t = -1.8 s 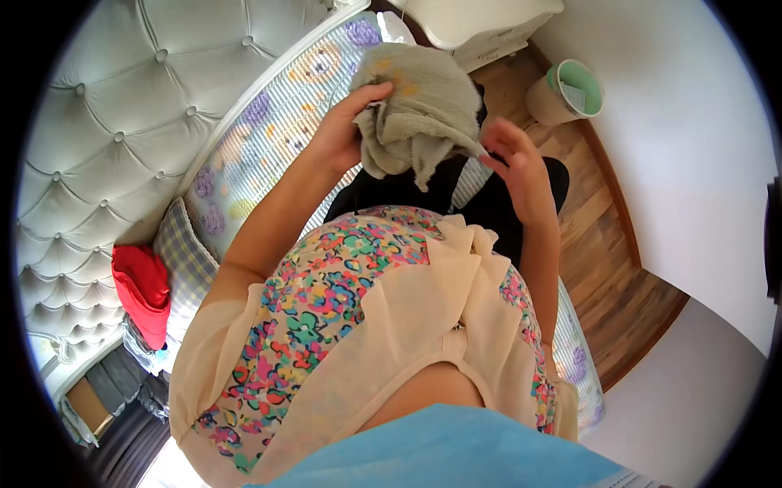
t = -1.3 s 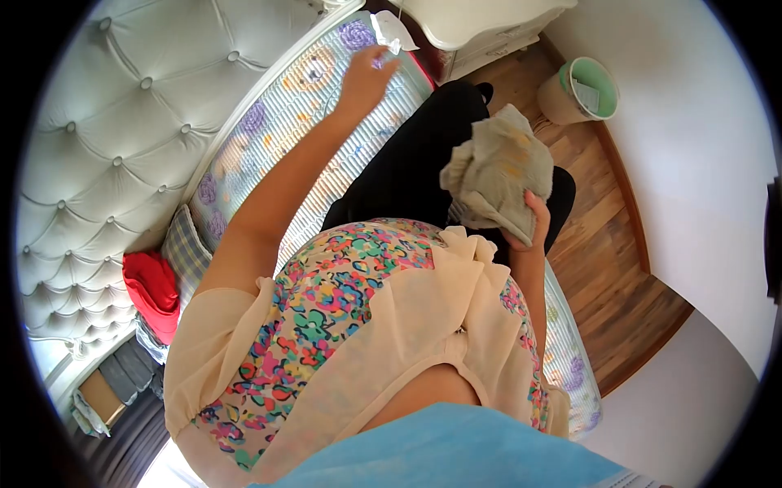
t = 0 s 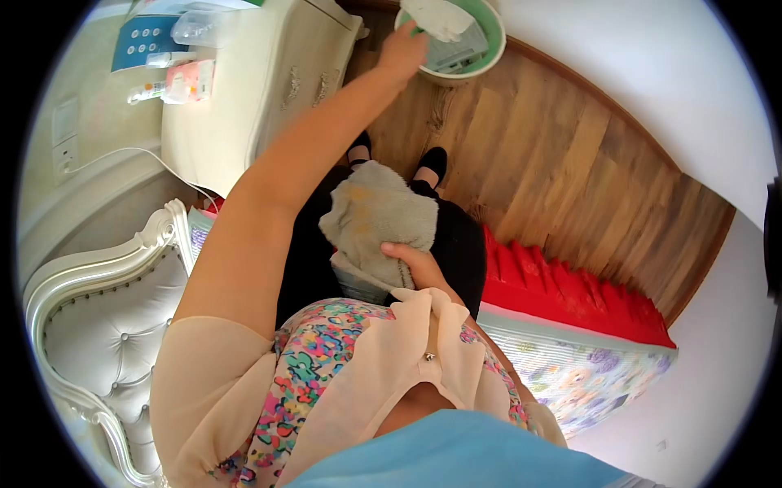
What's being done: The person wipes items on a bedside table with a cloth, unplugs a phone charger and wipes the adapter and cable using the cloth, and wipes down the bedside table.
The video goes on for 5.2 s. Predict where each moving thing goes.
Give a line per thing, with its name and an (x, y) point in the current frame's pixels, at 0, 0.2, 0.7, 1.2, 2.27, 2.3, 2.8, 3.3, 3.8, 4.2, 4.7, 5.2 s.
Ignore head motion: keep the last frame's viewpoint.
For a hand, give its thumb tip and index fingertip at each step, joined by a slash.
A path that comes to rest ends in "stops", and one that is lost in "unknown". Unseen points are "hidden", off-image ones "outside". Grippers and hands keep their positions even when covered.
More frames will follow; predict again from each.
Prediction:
grey-green cloth: (379, 223) (388, 202) (363, 221) (349, 276) (370, 302) (371, 300) (347, 264) (224, 114) (205, 128) (212, 118) (262, 170) (320, 127)
white phone charger with cable: (149, 152) (149, 152) (149, 152) (149, 152) (167, 181) (170, 177) (214, 180) (246, 183) (240, 164) (229, 171) (218, 178) (201, 159)
left hand: (426, 39)/(420, 22) (406, 59)/(399, 38) (218, 241)/(206, 227) (236, 283)/(228, 281) (155, 273)/(155, 266) (160, 270)/(160, 264) (191, 267)/(178, 261) (205, 235)/(178, 228) (204, 230)/(189, 225) (202, 252)/(167, 252) (199, 273)/(178, 261) (169, 95)/(146, 85)
right hand: (386, 249)/(377, 229) (396, 227)/(392, 206) (368, 234)/(369, 214) (356, 292)/(357, 263) (401, 320)/(381, 282) (401, 318)/(381, 281) (354, 276)/(356, 248) (210, 131)/(237, 92) (229, 158)/(201, 143) (234, 142)/(210, 126) (267, 145)/(249, 123) (342, 104)/(330, 96)

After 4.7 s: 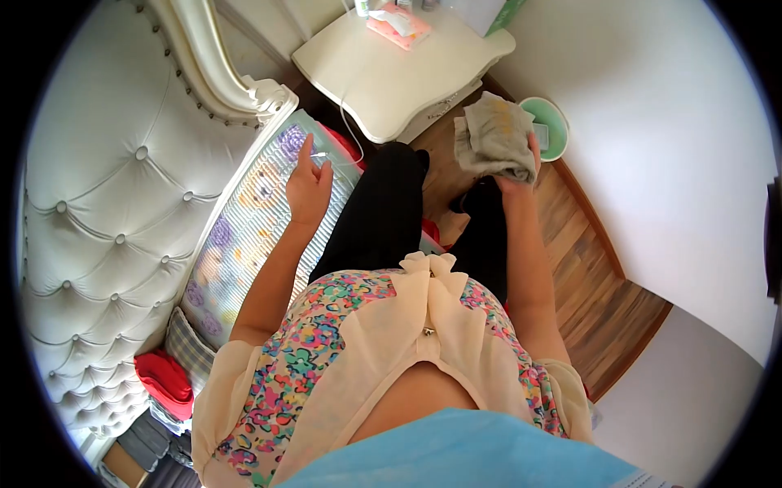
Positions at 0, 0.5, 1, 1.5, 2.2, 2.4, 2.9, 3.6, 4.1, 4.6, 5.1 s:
grey-green cloth: (495, 138) (492, 142) (496, 128) (497, 136) (488, 143) (515, 163) (515, 200) (522, 230) (455, 230) (469, 214) (512, 235)
clear plastic cup: hidden hidden hidden (451, 24) (468, 99) (479, 153) (498, 172) (518, 231) (450, 174) (444, 187) (444, 151)
left hand: (327, 166)/(308, 139) (441, 38)/(436, 14) (457, 13)/outside (439, 11)/(430, 15) (467, 124)/(478, 125) (478, 167)/(487, 168) (481, 192)/(465, 146) (500, 247)/(509, 196) (439, 153)/(459, 142) (445, 159)/(481, 165) (418, 136)/(468, 148)
right hand: (533, 134)/(511, 113) (521, 140)/(502, 131) (521, 126)/(502, 119) (528, 135)/(508, 124) (467, 174)/(489, 154) (528, 165)/(541, 144) (546, 211)/(532, 178) (548, 216)/(535, 186) (454, 253)/(474, 227) (460, 241)/(482, 214) (485, 247)/(522, 226)

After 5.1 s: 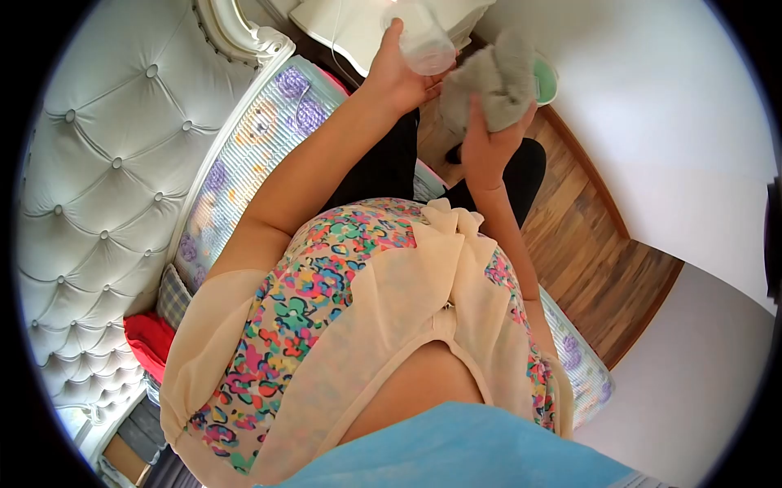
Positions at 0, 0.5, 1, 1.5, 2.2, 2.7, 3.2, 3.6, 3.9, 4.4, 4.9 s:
grey-green cloth: (492, 83) (501, 97) (502, 107) (499, 109) (453, 132) (469, 128) (458, 119) (462, 121) (466, 121) (467, 77) (434, 82)
clear plastic cup: (424, 39) (429, 50) (457, 77) (447, 111) (398, 87) (302, 77) (331, 22) (368, 7) stops
left hand: (399, 24)/(445, 36) (407, 28)/(453, 49) (439, 67)/(461, 68) (431, 131)/(451, 83) (378, 87)/(394, 73) (291, 74)/(292, 78) (346, 24)/(327, 2) (380, 15)/outside (391, 8)/outside (452, 61)/(462, 70) (416, 52)/(431, 60)
right hand: (470, 99)/(501, 73) (497, 101)/(517, 83) (521, 94)/(521, 84) (505, 97)/(503, 84) (481, 117)/(473, 110) (489, 114)/(479, 113) (474, 104)/(467, 106) (476, 108)/(470, 108) (480, 109)/(478, 107) (493, 92)/(485, 79) (550, 118)/(545, 127)

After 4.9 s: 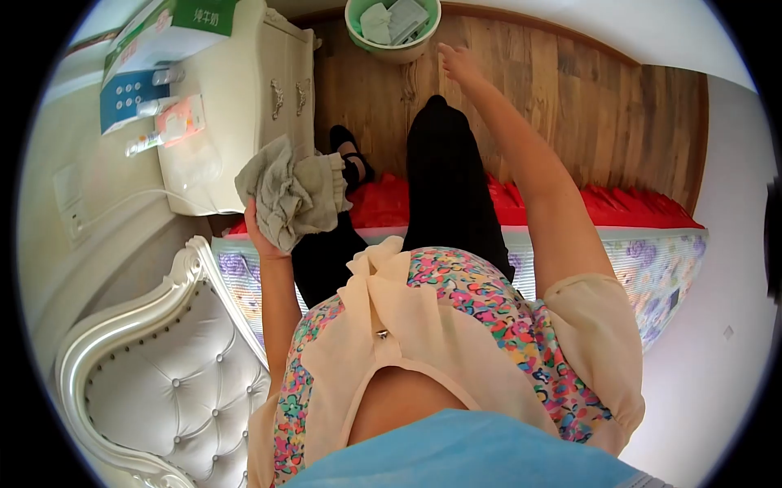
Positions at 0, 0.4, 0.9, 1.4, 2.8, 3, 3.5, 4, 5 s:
grey-green cloth: (291, 192) (295, 191) (298, 183) (297, 181) (235, 269) (238, 274) (256, 242) (231, 241) (238, 228)
waste bin with green rim: (392, 24) (397, 22) (522, 67) (613, 165) (599, 187) stops
green and white milk box: (171, 30) (171, 30) (171, 30) (171, 30) (171, 30) (171, 30) (171, 30) (152, 57) (181, 46)
left hand: (249, 200)/(268, 176) (246, 198)/(269, 172) (255, 181)/(275, 162) (259, 178)/(275, 159) (196, 286)/(200, 262) (202, 286)/(206, 263) (224, 236)/(235, 225) (213, 227)/(215, 216) (218, 220)/(228, 204)
right hand: (439, 46)/(446, 51) (420, 37)/(423, 45) (535, 99)/(527, 98) (602, 181)/(597, 174) (538, 177)/(541, 170) (531, 170)/(537, 162) (300, 110)/(308, 83) (113, 69)/(113, 55) (139, 49)/(148, 36)

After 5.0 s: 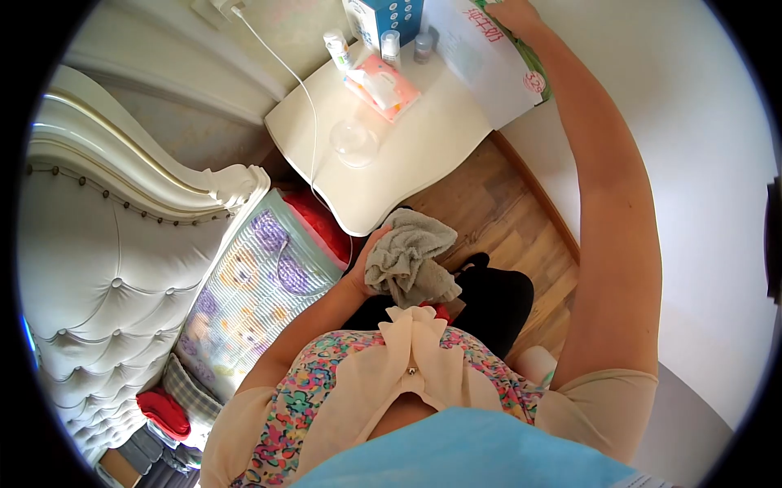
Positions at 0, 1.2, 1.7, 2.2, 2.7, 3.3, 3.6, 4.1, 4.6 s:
grey-green cloth: (411, 256) (384, 220) (404, 230) (406, 228) (410, 230) (400, 242) (404, 279) (427, 312) (371, 301)
green and white milk box: (491, 59) (532, 322) (538, 325) (532, 329) stops
left hand: (388, 225)/(418, 228) (431, 232)/(451, 235) (469, 243)/(478, 239) (409, 222)/(437, 228) (382, 218)/(418, 221) (385, 248)/(410, 242) (382, 289)/(408, 280) (322, 266)/(338, 259) (347, 331)/(355, 293)
right hand: (488, 11)/(497, 14) (531, 325)/(528, 326) (537, 315)/(538, 317) (542, 280)/(539, 275) (436, 255)/(455, 216) (385, 275)/(417, 240) (407, 292)/(411, 265) (459, 318)/(439, 296) (381, 359)/(371, 324)

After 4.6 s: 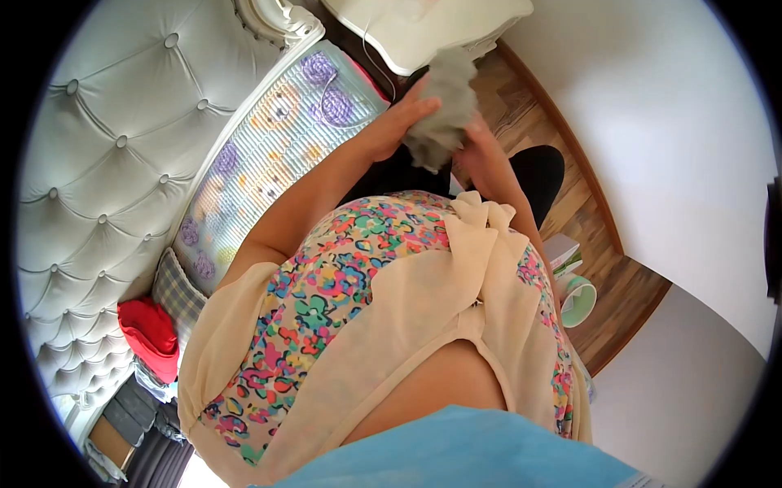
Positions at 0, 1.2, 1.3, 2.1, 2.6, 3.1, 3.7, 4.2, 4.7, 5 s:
grey-green cloth: (442, 107) (289, 113) stops
white phone charger with cable: (365, 46) (365, 46) (365, 46) (354, 1) (231, 70) outside outside outside (332, 51) (307, 144)
left hand: (428, 98)/(431, 87) (362, 68)/(348, 49) (367, 55)/(354, 42) (352, 45)/(354, 52) outside (327, 39)/(328, 33) (323, 73)/(323, 63) (317, 78)/(318, 72) (292, 82)/(301, 74) (301, 137)/(312, 131)
right hand: (472, 119)/(454, 100) (511, 159)/(503, 152) (507, 161)/(499, 154) (506, 163)/(500, 156) (493, 161)/(486, 154) (489, 104)/(481, 99) outside outside (328, 41)/(336, 43) (311, 146)/(312, 138)

